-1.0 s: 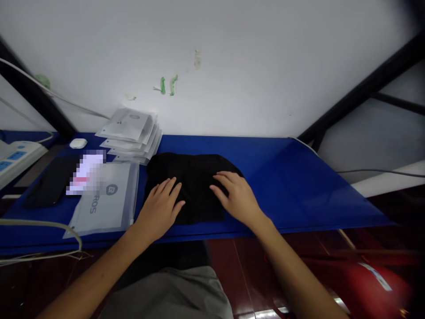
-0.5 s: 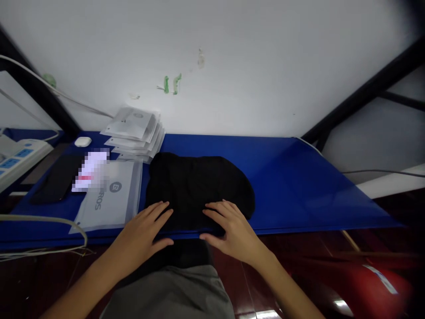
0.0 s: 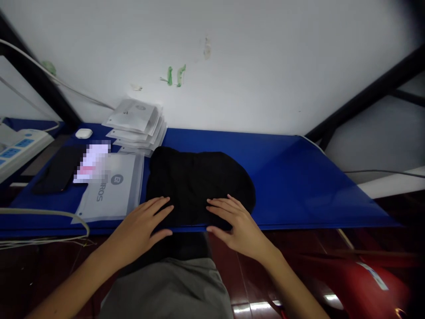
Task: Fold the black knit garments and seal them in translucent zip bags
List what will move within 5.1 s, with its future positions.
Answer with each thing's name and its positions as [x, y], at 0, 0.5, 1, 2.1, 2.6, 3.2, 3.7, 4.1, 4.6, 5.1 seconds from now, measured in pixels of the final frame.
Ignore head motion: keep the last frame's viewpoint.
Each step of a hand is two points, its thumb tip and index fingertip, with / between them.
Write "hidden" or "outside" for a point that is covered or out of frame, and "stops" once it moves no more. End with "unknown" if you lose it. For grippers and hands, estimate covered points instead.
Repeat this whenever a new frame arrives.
black knit garment: [199, 186] [200, 174] [203, 178] [200, 173] [204, 171] [206, 178] [205, 177] [205, 178] [204, 183] [206, 176]
left hand: [170, 229]/[174, 206] [174, 202]/[179, 190] [161, 204]/[174, 198] [168, 180]/[172, 168] [170, 191]/[182, 182] [168, 196]/[180, 187] [167, 189]/[179, 182] [163, 191]/[178, 184] [160, 200]/[173, 193] [165, 166]/[163, 149]
right hand: [207, 227]/[204, 208] [217, 201]/[208, 192] [222, 204]/[213, 199] [223, 179]/[221, 171] [222, 190]/[212, 182] [223, 199]/[217, 190] [216, 199]/[214, 186] [226, 197]/[214, 188] [236, 202]/[222, 197] [232, 158]/[230, 154]

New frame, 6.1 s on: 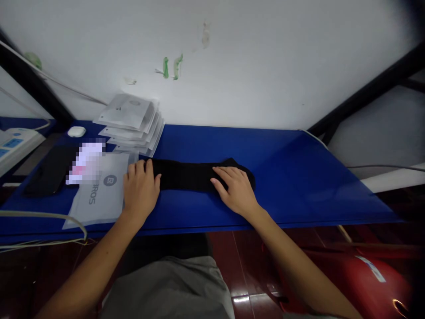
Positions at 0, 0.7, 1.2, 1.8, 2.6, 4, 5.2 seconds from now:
black knit garment: [195, 175] [192, 176] [181, 176] [196, 177] [195, 177] [210, 179] [199, 177]
left hand: [160, 172]/[154, 162] [155, 167]/[149, 169] [139, 165]/[125, 149] [172, 164]/[169, 151] [174, 176]/[160, 175] [205, 177]/[204, 157] [145, 181]/[136, 169]
right hand: [214, 177]/[212, 168] [220, 174]/[218, 165] [219, 176]/[218, 166] [220, 176]/[218, 168] [220, 176]/[216, 169] [219, 176]/[212, 163] [195, 186]/[189, 170]

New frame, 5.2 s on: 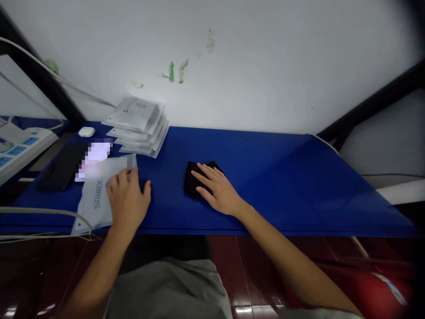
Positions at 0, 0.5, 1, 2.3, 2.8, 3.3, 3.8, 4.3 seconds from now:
black knit garment: [201, 179] [200, 180] [229, 182] [226, 185] [208, 189] [203, 196] stops
translucent zip bag: [105, 191] [99, 192] [175, 173] [190, 149] stops
left hand: [148, 180]/[139, 169] [128, 186]/[128, 187] [179, 186]/[182, 187] [180, 155]/[183, 159] [184, 159]/[184, 161] [184, 162]/[184, 164] stops
right hand: [197, 188]/[191, 172] [197, 187]/[191, 172] [224, 182]/[226, 172] [225, 181]/[223, 169] [202, 210]/[207, 185] [195, 227]/[200, 186] [199, 226]/[200, 185] [222, 215]/[198, 189]

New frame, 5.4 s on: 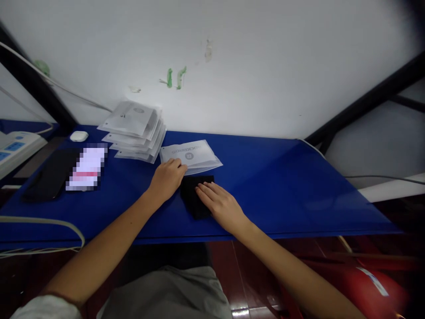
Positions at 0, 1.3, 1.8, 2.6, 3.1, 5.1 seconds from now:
black knit garment: [198, 195] [198, 188] [198, 183] [193, 182] [192, 175] [188, 165]
translucent zip bag: [191, 157] [189, 156] [186, 155] stops
left hand: [184, 169]/[183, 172] [184, 172]/[186, 174] [188, 173]/[190, 175] [191, 169]/[193, 173] [179, 175]/[183, 174] [181, 173]/[186, 174]
right hand: [208, 196]/[194, 189] [202, 186]/[192, 179] [203, 177]/[193, 170] [196, 177]/[190, 172] [201, 169]/[191, 156] [189, 154]/[180, 147]

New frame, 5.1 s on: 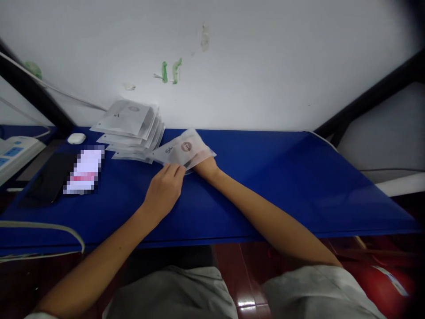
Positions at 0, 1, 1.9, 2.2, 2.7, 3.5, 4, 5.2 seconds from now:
black knit garment: [188, 164] [185, 172] [190, 170] [190, 167] [197, 167] hidden hidden hidden
translucent zip bag: [184, 151] [188, 157] [183, 167] [184, 175] [185, 174] [200, 179] [177, 175] [188, 182]
left hand: [179, 173]/[185, 173] [168, 176]/[171, 168] [157, 166]/[165, 166] [155, 168]/[155, 160] [154, 169]/[159, 168] [163, 176]/[169, 179] [147, 173]/[154, 177] [165, 194]/[166, 175]
right hand: [189, 153]/[179, 145] [193, 183]/[188, 171] [211, 173]/[206, 172] [218, 164]/[213, 171] [199, 171]/[196, 162] [178, 178]/[175, 180] [195, 174]/[189, 175] [215, 183]/[217, 185]

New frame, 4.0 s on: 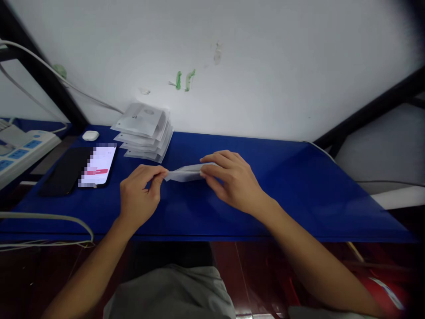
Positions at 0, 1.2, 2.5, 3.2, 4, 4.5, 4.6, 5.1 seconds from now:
translucent zip bag: [193, 173] [197, 182] [193, 176] [174, 150] [139, 107] [142, 109] [142, 109] [138, 105]
left hand: [162, 171]/[168, 174] [175, 192]/[175, 175] [167, 186]/[169, 191] [139, 163]/[148, 166] [113, 113]/[119, 118] [118, 112]/[119, 116] [118, 112]/[118, 114] [181, 159]/[186, 151]
right hand: [206, 173]/[200, 175] [222, 185]/[223, 187] [214, 162]/[216, 168] [202, 132]/[205, 140] [167, 103]/[169, 108] [170, 106]/[171, 114] [170, 106]/[171, 114] [194, 143]/[194, 138]

